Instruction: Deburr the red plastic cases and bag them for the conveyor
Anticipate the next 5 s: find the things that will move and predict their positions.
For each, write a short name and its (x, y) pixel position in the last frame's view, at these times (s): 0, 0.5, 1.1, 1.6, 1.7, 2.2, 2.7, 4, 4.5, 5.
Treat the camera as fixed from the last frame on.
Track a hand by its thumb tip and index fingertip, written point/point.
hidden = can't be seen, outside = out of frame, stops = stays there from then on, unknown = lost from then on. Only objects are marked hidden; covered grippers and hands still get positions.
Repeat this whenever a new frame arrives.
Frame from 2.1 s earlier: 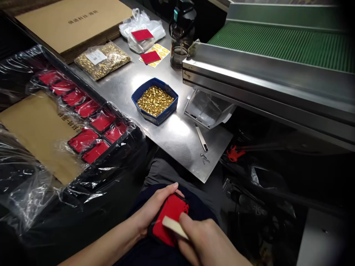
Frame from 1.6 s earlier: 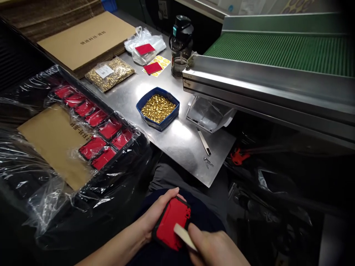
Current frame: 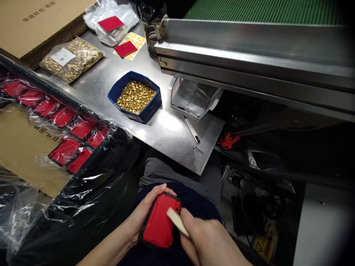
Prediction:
red and black plastic case: (160, 220) (160, 217) (158, 217) (151, 213) (149, 204) (145, 190) (133, 198) (157, 186) (163, 184) (170, 183)
beige half-disc deburring pad: (179, 222) (177, 217) (208, 209) (165, 124) stops
orange air blow gun: (229, 140) (229, 140) (229, 140) (229, 140) (229, 140) (226, 144) (198, 212) (233, 156) (226, 148) (229, 144)
left hand: (166, 184)/(174, 195) (165, 182)/(174, 194) (159, 181)/(169, 190) (143, 178)/(159, 184) (141, 177)/(157, 177) (139, 171)/(150, 167) (126, 182)/(132, 173) (156, 165)/(161, 163) unknown
right hand: (185, 233)/(177, 222) (180, 238)/(175, 231) (198, 206)/(200, 209) (176, 137)/(176, 130) (208, 145)/(200, 140) (234, 143)/(226, 135) (202, 196)/(198, 195) (233, 154)/(233, 148) (230, 144)/(226, 146) (228, 141)/(225, 141)

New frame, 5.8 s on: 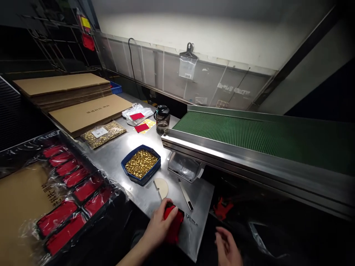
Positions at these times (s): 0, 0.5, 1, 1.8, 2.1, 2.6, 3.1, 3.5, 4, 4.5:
red and black plastic case: (172, 224) (168, 220) (174, 212) (178, 215) (178, 215) (178, 215) (178, 215) (177, 216) (179, 222) (178, 229)
small clear plastic bag: hidden hidden hidden (188, 192) (201, 211) (214, 234) (193, 236) (148, 222) (151, 230) (164, 223)
left hand: (176, 206)/(174, 206) (173, 200)/(173, 200) (172, 194)/(175, 192) (181, 186)/(179, 188) (193, 197)/(193, 200) (203, 232)/(202, 231) (189, 213)/(183, 214) (145, 220)/(138, 224) (147, 218)/(145, 230) (167, 204)/(164, 215)
right hand: (215, 234)/(216, 228) (173, 163)/(175, 164) unknown

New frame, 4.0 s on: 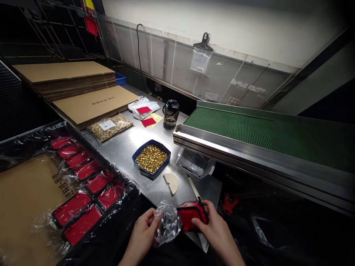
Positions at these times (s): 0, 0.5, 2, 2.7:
red and black plastic case: (192, 216) (190, 223) (184, 248) outside
small clear plastic bag: (167, 223) (179, 217) (189, 249) (190, 262)
left hand: (163, 211)/(160, 223) (182, 199)/(178, 210) (181, 226)/(181, 216) (184, 246)/(187, 240)
right hand: (198, 217)/(202, 204) (198, 241)/(195, 220) (201, 247)/(199, 245) (211, 238)/(209, 247)

